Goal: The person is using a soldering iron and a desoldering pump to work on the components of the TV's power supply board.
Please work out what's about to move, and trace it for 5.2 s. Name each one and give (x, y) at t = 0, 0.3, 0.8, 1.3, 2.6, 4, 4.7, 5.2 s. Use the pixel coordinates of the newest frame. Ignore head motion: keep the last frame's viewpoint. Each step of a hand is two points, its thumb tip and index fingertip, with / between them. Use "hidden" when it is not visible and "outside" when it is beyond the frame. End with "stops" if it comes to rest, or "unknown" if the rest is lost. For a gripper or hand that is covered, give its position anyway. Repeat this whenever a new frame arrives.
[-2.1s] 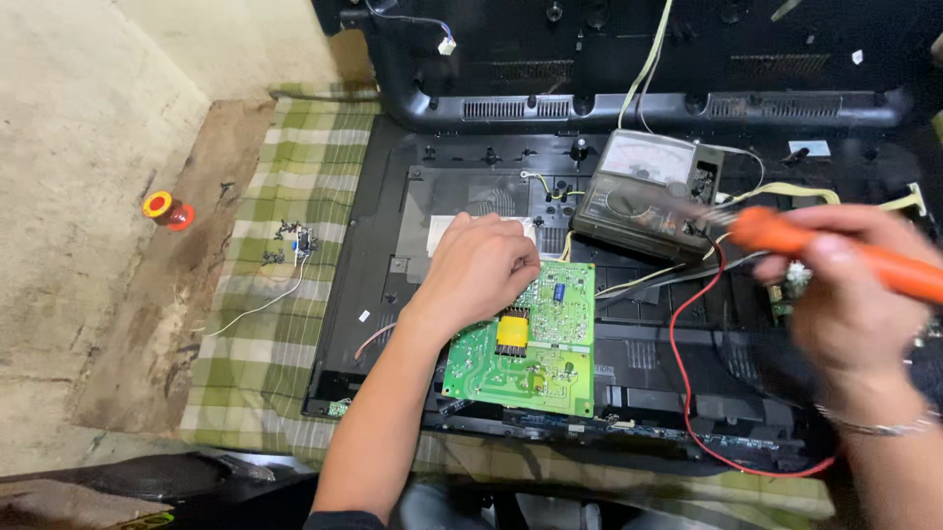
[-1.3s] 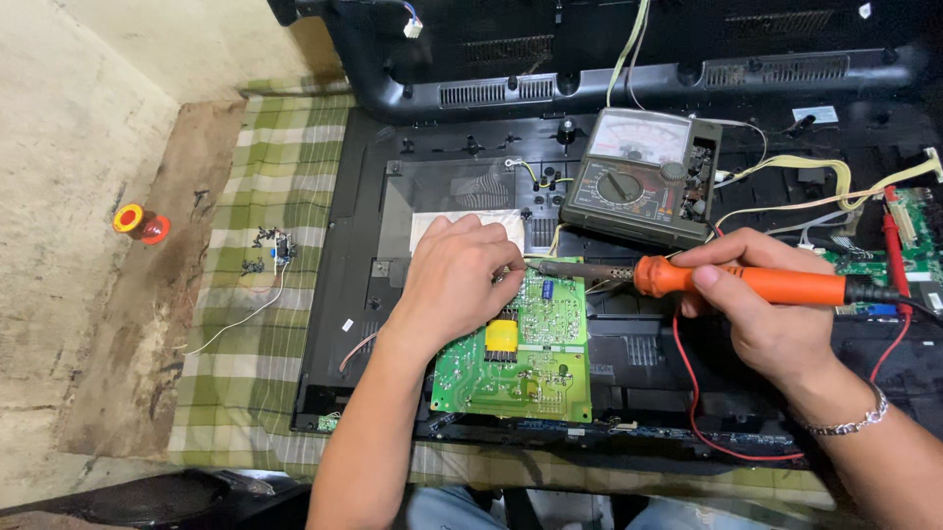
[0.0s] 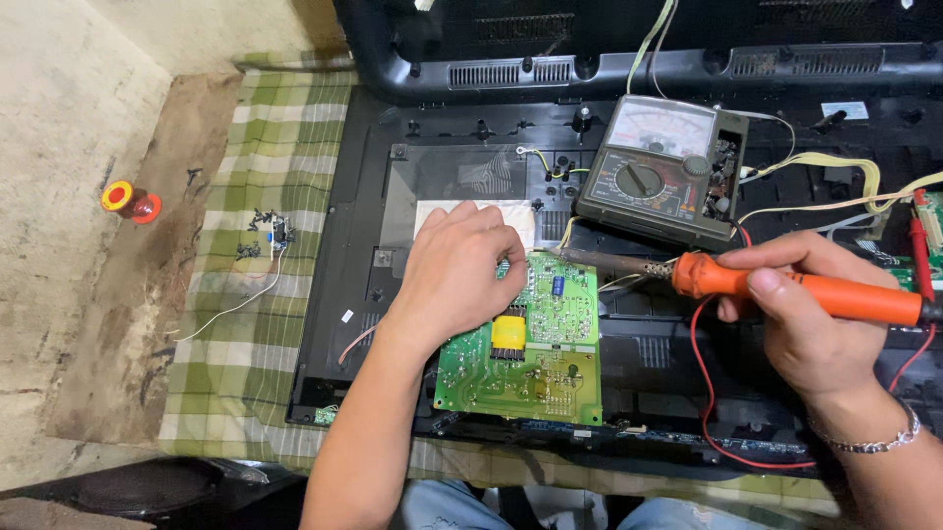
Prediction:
orange soldering iron: (737, 281) (726, 287) (736, 282) (744, 280) (747, 282) hidden hidden (641, 312)
orange solder wire spool: (131, 202) (131, 202) (131, 202) (131, 202) (131, 202) hidden (244, 134) (550, 314)
left hand: (516, 261)/(510, 268) (514, 263)/(510, 270) (514, 260)/(510, 268) (513, 262)/(509, 269) (501, 254)/(499, 260) (140, 178)/(115, 187) (261, 179)/(250, 120) (552, 355)/(526, 285)
right hand: (756, 269)/(733, 260) (741, 277)/(722, 265) (758, 276)/(740, 262) (777, 278)/(757, 257) (793, 284)/(767, 264) unknown

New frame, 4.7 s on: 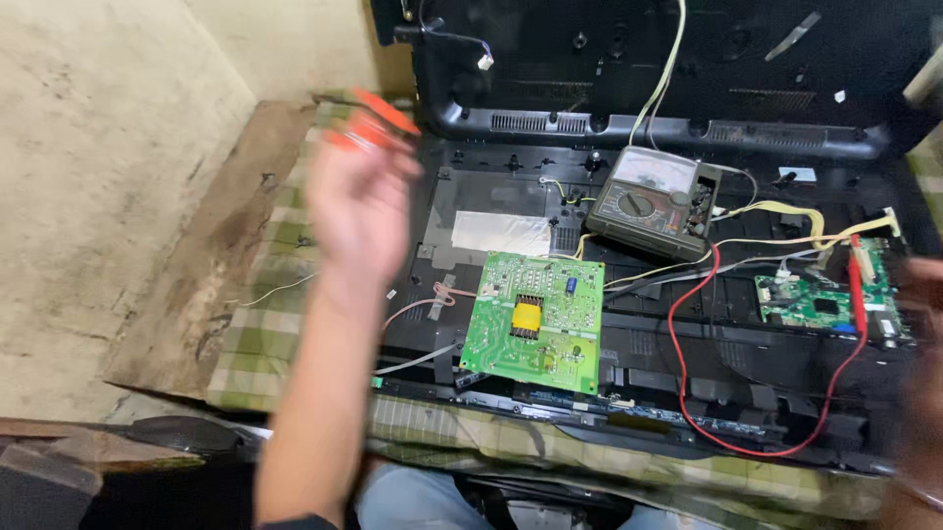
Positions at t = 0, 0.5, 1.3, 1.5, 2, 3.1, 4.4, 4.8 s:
orange soldering iron: hidden (629, 250) (669, 261) (705, 278) (691, 290) stops
orange solder wire spool: (370, 127) (571, 287) (474, 216) (482, 223) (500, 243) (499, 245) (502, 248) (508, 251)
left hand: (379, 155)/(378, 117) (566, 288)/(549, 247) (487, 242)/(499, 199) (491, 247)/(508, 207) (501, 264)/(527, 235) (497, 264)/(526, 237) (502, 265)/(531, 238) (507, 267)/(535, 241)
right hand: (938, 307)/(906, 270) (592, 290)/(608, 255) (648, 275)/(649, 255) (701, 270)/(697, 261) (699, 280)/(691, 276) (690, 279)/(682, 277) (703, 277)/(691, 276) (694, 276)/(684, 275)

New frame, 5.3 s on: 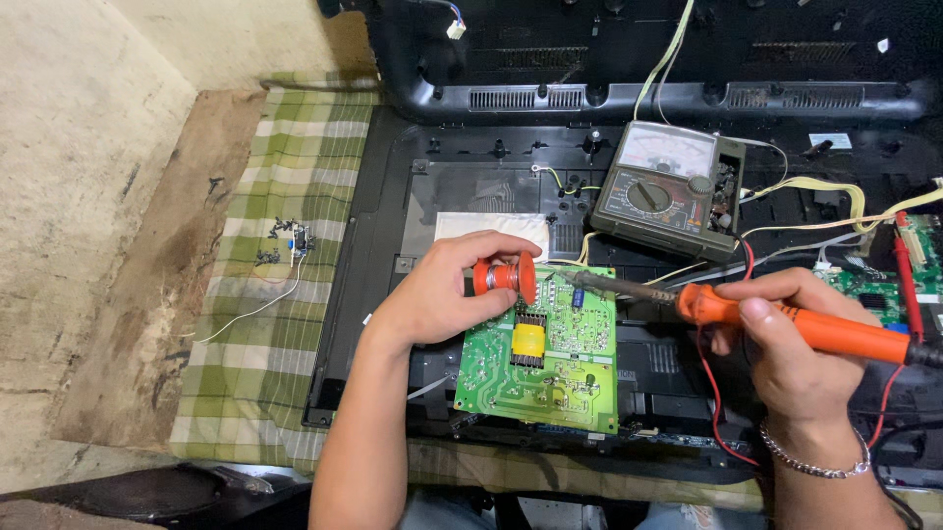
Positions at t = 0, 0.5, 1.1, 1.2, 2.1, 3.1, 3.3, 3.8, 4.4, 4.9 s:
orange solder wire spool: (505, 278) (506, 280) (495, 264) (497, 260) (440, 223) stops
left hand: (504, 294)/(536, 257) (506, 295)/(541, 260) (501, 282)/(521, 238) (501, 276)/(515, 223) (540, 275)/(533, 274) (535, 274)/(534, 284) stops
right hand: (747, 299)/(730, 291) (740, 299)/(724, 293) (749, 296)/(734, 291) (748, 299)/(729, 291) (731, 303)/(718, 293) (729, 303)/(715, 293) (729, 303)/(713, 294) (730, 304)/(715, 295) (729, 305)/(715, 295) (752, 303)/(731, 296)

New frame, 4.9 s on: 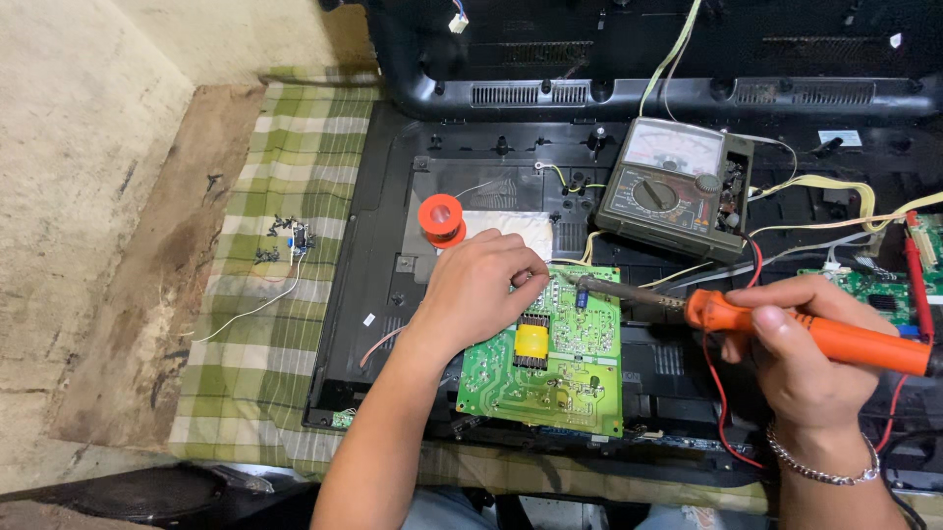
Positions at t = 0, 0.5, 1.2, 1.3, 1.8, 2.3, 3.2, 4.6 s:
orange soldering iron: (744, 319) (797, 307) outside outside outside stops
red multimeter probe: (917, 274) (917, 274) (917, 274) (917, 274) (917, 274) outside (849, 196) (892, 447)
left hand: (538, 275)/(536, 283) (539, 278)/(533, 289) (541, 286)/(539, 296) (543, 285)/(539, 296) (547, 283)/(545, 294) (523, 395)/(531, 378) (641, 383)/(703, 369) outside
right hand: (762, 307)/(739, 299) (831, 300)/(814, 290) outside outside outside outside (828, 279)/(856, 237) outside/(915, 506)

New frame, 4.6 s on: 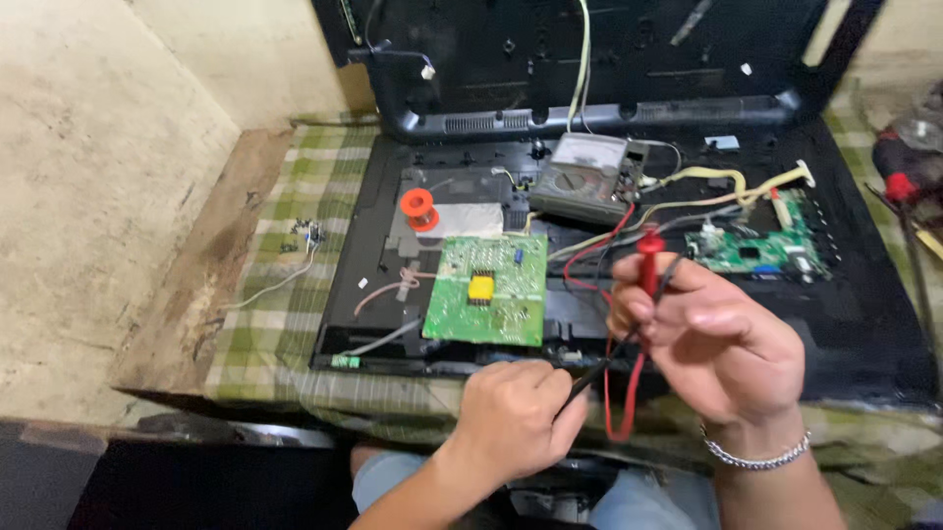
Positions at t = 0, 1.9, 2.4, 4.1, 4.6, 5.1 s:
red multimeter probe: (648, 272) outside (583, 485) (636, 460) (597, 354) (568, 274)
black multimeter probe: (578, 386) (365, 466) outside hidden hidden (329, 322)
left hand: (590, 392)/(551, 409) (391, 455)/(401, 489) outside outside (487, 521)/(471, 508) (339, 336)/(347, 254)
right hand: (670, 309)/(636, 283) outside (597, 494)/(559, 444) (646, 488)/(622, 451) unknown

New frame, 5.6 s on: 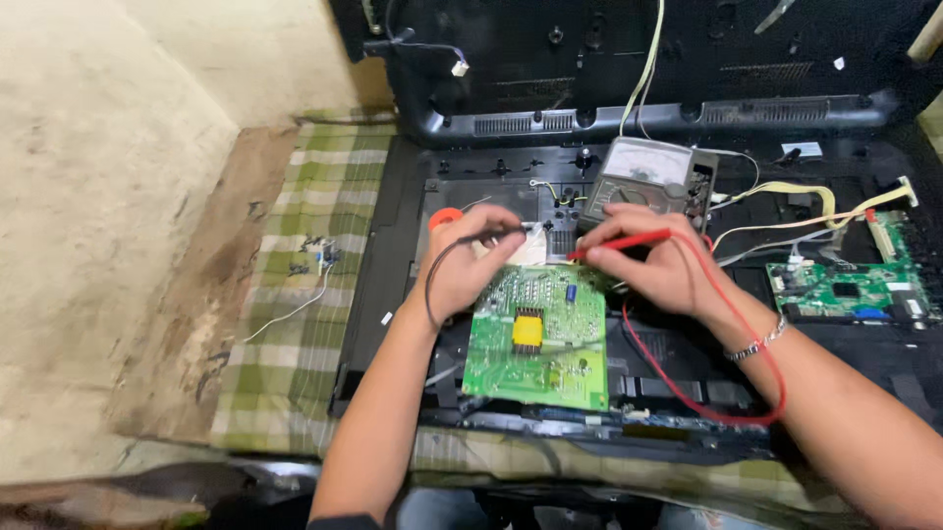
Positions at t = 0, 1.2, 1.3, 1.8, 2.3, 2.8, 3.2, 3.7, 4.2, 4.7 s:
red multimeter probe: (619, 243) (602, 250) (601, 251) (604, 243) (601, 245) stops
black multimeter probe: (501, 233) (504, 252) stops
left hand: (524, 237)/(520, 220) (524, 259)/(526, 251) stops
right hand: (590, 253)/(584, 243) (569, 264)/(566, 263) (571, 262)/(567, 262) (575, 255)/(574, 254) (573, 258)/(568, 253) (571, 260)/(566, 255) stops

